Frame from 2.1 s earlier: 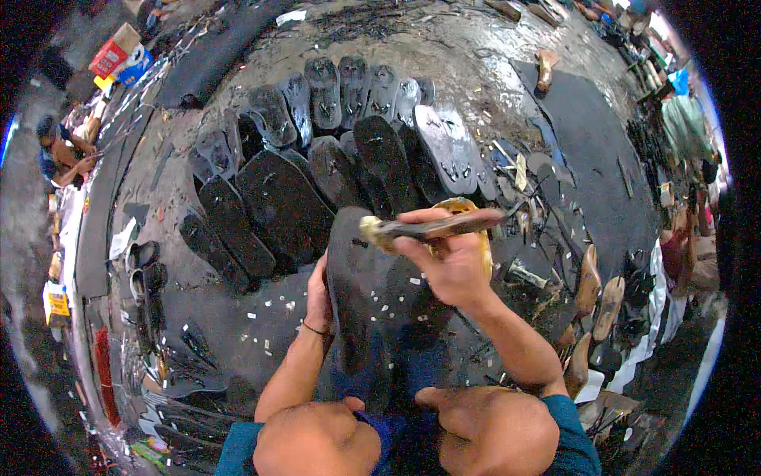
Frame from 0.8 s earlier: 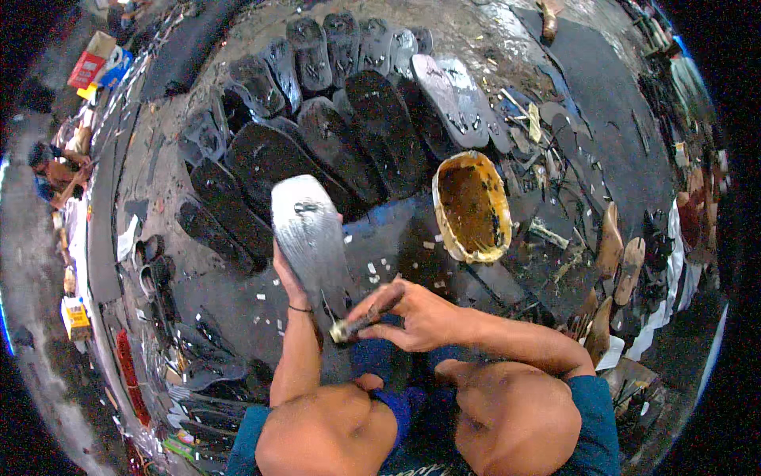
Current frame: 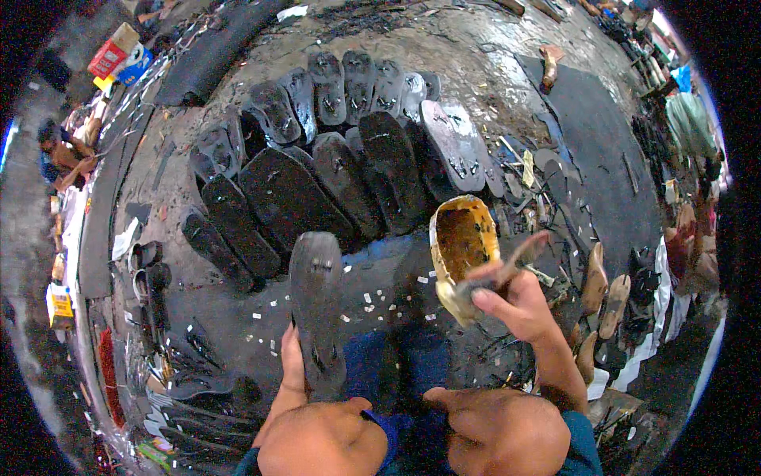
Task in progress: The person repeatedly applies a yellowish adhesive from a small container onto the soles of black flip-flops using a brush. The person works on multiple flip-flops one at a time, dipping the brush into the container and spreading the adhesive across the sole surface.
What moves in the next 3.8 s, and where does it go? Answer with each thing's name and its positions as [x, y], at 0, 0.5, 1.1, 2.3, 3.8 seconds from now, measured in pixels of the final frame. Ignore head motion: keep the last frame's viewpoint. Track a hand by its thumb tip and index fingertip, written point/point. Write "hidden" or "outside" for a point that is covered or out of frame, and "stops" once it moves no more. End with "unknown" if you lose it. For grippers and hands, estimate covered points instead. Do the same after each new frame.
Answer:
wooden-handled glue brush: [502, 271] [359, 342] [377, 372] [469, 275] [461, 252]
black flip-flop: [319, 312] [300, 233] [350, 234] [369, 84] [369, 84]
left hand: [292, 331]/[320, 326] [276, 246]/[312, 235] [314, 232]/[348, 230] [317, 120]/[319, 116] [366, 321]/[342, 296]
right hand: [475, 297]/[468, 281] [371, 348]/[340, 338] [365, 355]/[343, 341] [448, 288]/[447, 275] [448, 265]/[441, 251]

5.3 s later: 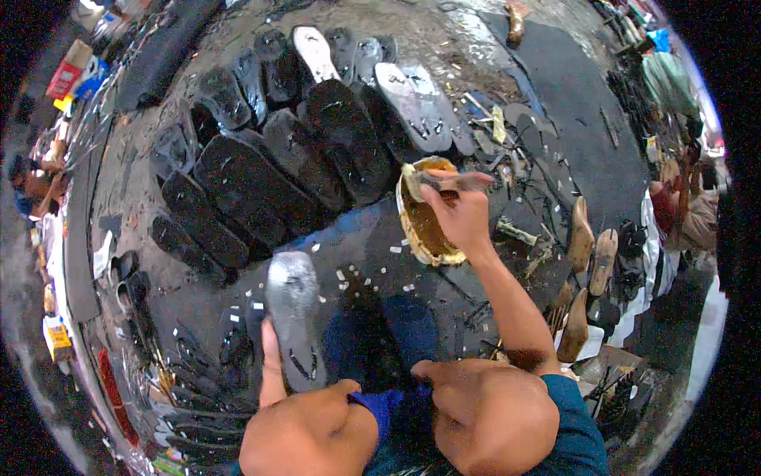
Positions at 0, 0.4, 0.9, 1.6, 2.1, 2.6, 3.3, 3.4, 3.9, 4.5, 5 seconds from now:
wooden-handled glue brush: [447, 182] [478, 264] [350, 306] [335, 206] [343, 346] [455, 226] [487, 227] [481, 271] [445, 216] [361, 159] [377, 123]
black flip-flop: [295, 319] [304, 293] [284, 208] [343, 227] [283, 202] [284, 60] stops
black flip-flop: [265, 322] [265, 322] [265, 322] [265, 322] [265, 322] [291, 313] [331, 299] [325, 292] [321, 272] [314, 250] [314, 263]
left hand: [243, 296]/[260, 283] [271, 292]/[295, 280] [266, 222]/[293, 211] [299, 220]/[324, 209] [254, 202]/[275, 191] [277, 142]/[272, 129] [332, 330]/[300, 306] [336, 322]/[308, 298] [337, 266]/[332, 247] [272, 225]/[300, 208] [276, 236]/[308, 212]
right hand: [411, 210]/[411, 204] [476, 270]/[474, 262] [341, 308]/[307, 289] [337, 248]/[306, 225] [348, 351]/[309, 338] [429, 235]/[431, 224] [473, 246]/[486, 236] [483, 293]/[492, 279] [415, 234]/[417, 211] [341, 179]/[334, 161] [358, 149]/[359, 133]

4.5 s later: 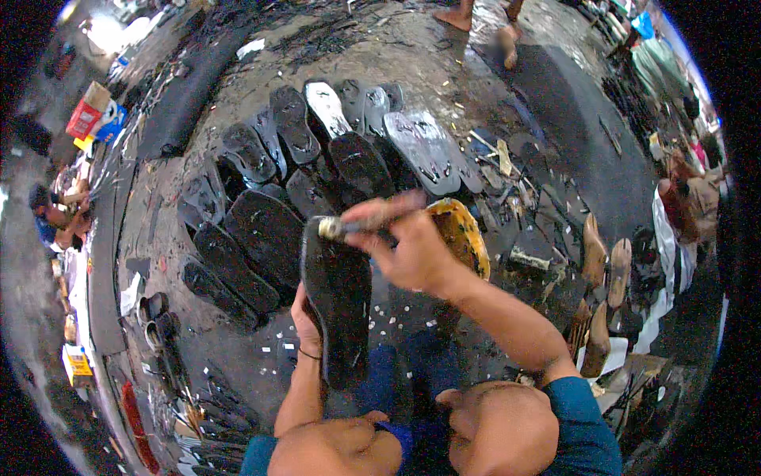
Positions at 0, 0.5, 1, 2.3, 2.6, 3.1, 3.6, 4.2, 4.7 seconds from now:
wooden-handled glue brush: [372, 219] [384, 184] [450, 224] [362, 354] [356, 279] [379, 354] [468, 284] [459, 224] [507, 296]
black flip-flop: [338, 300] [341, 311] [341, 357] [299, 257] [360, 266] [324, 224] [371, 104] stops
black flip-flop: [272, 384] [272, 384] [272, 384] [272, 384] [272, 384] [272, 384] [272, 384] [272, 384] [339, 342]
left hand: [297, 279]/[323, 262] [303, 288]/[330, 266] [296, 359]/[313, 350] [283, 267]/[306, 256] [330, 283]/[352, 273] [300, 220]/[327, 208] [365, 106]/[370, 106] [306, 392]/[272, 393] [348, 352]/[334, 342]
right hand: [356, 238]/[349, 222] [369, 210]/[369, 195] [442, 237]/[450, 232] [363, 360]/[342, 342] [358, 301]/[331, 269] [378, 364]/[358, 348] [442, 300]/[442, 288] [449, 234]/[462, 219] [504, 311]/[511, 294]

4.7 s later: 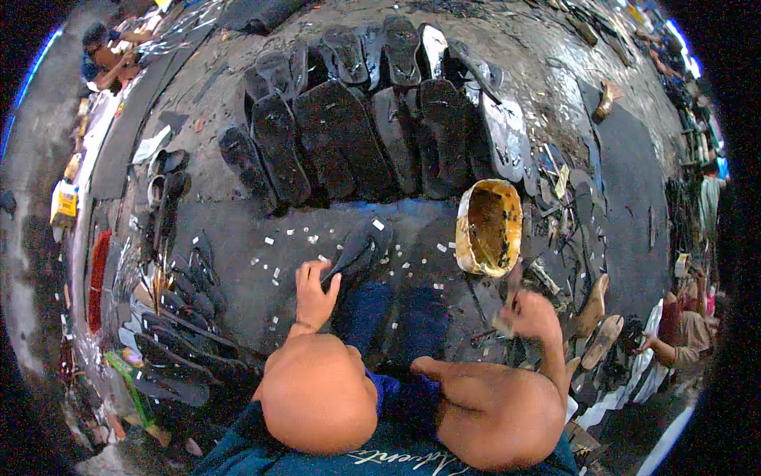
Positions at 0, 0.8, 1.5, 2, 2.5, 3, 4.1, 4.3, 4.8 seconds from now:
wooden-handled glue brush: [510, 297] [407, 195] [441, 156] [501, 208] [504, 290] [504, 209] [398, 185] [376, 326] [422, 248]
black flip-flop: [357, 257] [374, 255] [355, 249] [312, 283] [299, 278] [328, 247] [375, 200] [373, 181] [399, 191]
left hand: [343, 279]/[334, 264] [367, 201]/[394, 203] [331, 191]/[378, 180] [290, 255]/[314, 252] [273, 274]/[295, 269] [298, 254]/[323, 252] [353, 184]/[383, 189] [363, 166]/[390, 173] [368, 170]/[390, 164]
right hand: [502, 309]/[514, 298] [411, 207]/[408, 192] [418, 172]/[421, 159] [476, 207]/[485, 197] [494, 314]/[499, 306] [486, 210]/[476, 197] [389, 227]/[376, 198] [375, 307]/[356, 289] [401, 253]/[378, 214]

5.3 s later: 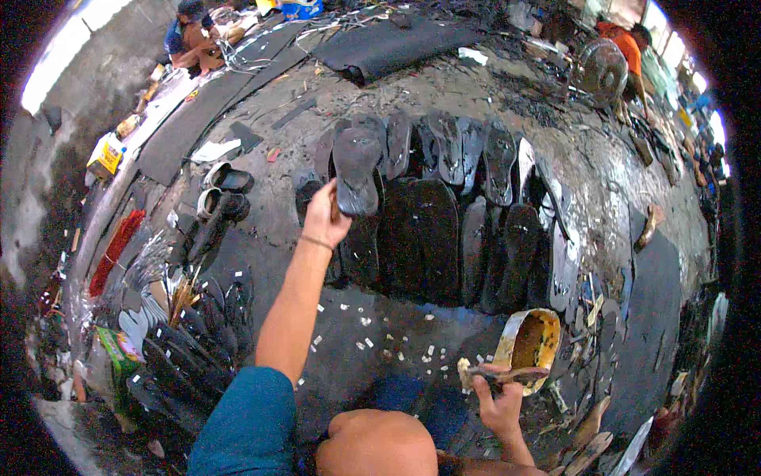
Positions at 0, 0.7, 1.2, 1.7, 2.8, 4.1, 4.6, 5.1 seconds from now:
wooden-handled glue brush: [504, 375] [503, 368] [534, 359] [559, 350] [497, 334] [499, 355] [529, 403] [450, 405]
black flip-flop: [358, 167] [361, 144] stops
black flip-flop: hidden hidden hidden [296, 319] [403, 340] [347, 333] [385, 335] [414, 263]
left hand: [333, 180]/[348, 174] [307, 167]/[311, 173] [217, 263]/[210, 256] [281, 293]/[286, 289] [402, 297]/[432, 301] [333, 299]/[352, 297] [371, 334]/[393, 344] [396, 270]/[431, 276]
right hand: [477, 381]/[481, 371] [477, 375]/[483, 365] [595, 412]/[599, 418] [551, 350]/[557, 352] [479, 340]/[486, 319] [476, 365]/[478, 353] [517, 417]/[523, 406] [443, 404]/[441, 388]

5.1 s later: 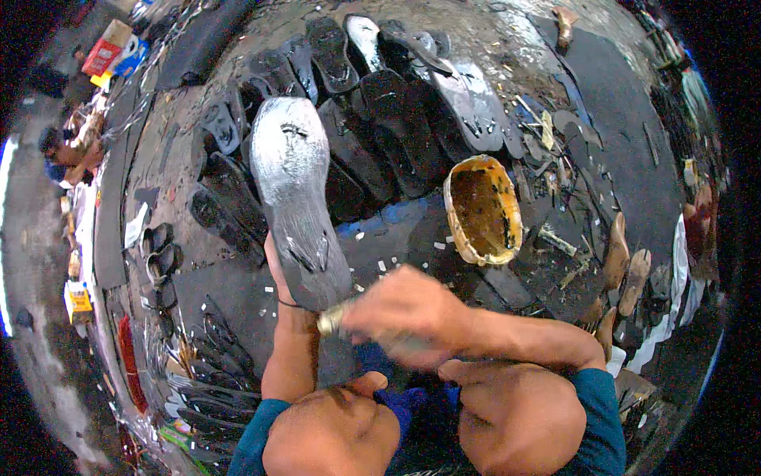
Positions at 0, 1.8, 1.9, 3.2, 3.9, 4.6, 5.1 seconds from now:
wooden-handled glue brush: [375, 333] [362, 303] [355, 325] [497, 183] [485, 270] [405, 159] [397, 169]
black flip-flop: [298, 202] [329, 202] [326, 212] [217, 120] stops
black flip-flop: hidden hidden hidden [241, 309] [330, 284] [334, 279] [342, 284]
left hand: [272, 224]/[305, 208] [285, 227]/[311, 210] [280, 231]/[304, 214] [254, 326]/[244, 314] [365, 284]/[335, 261] [302, 250]/[343, 229] [303, 255]/[345, 231]
right hand: [374, 332]/[340, 323] [360, 341]/[322, 327] [362, 350]/[323, 338] [490, 188]/[504, 181] [480, 279]/[476, 272] [377, 187]/[371, 170] [374, 185]/[375, 169]

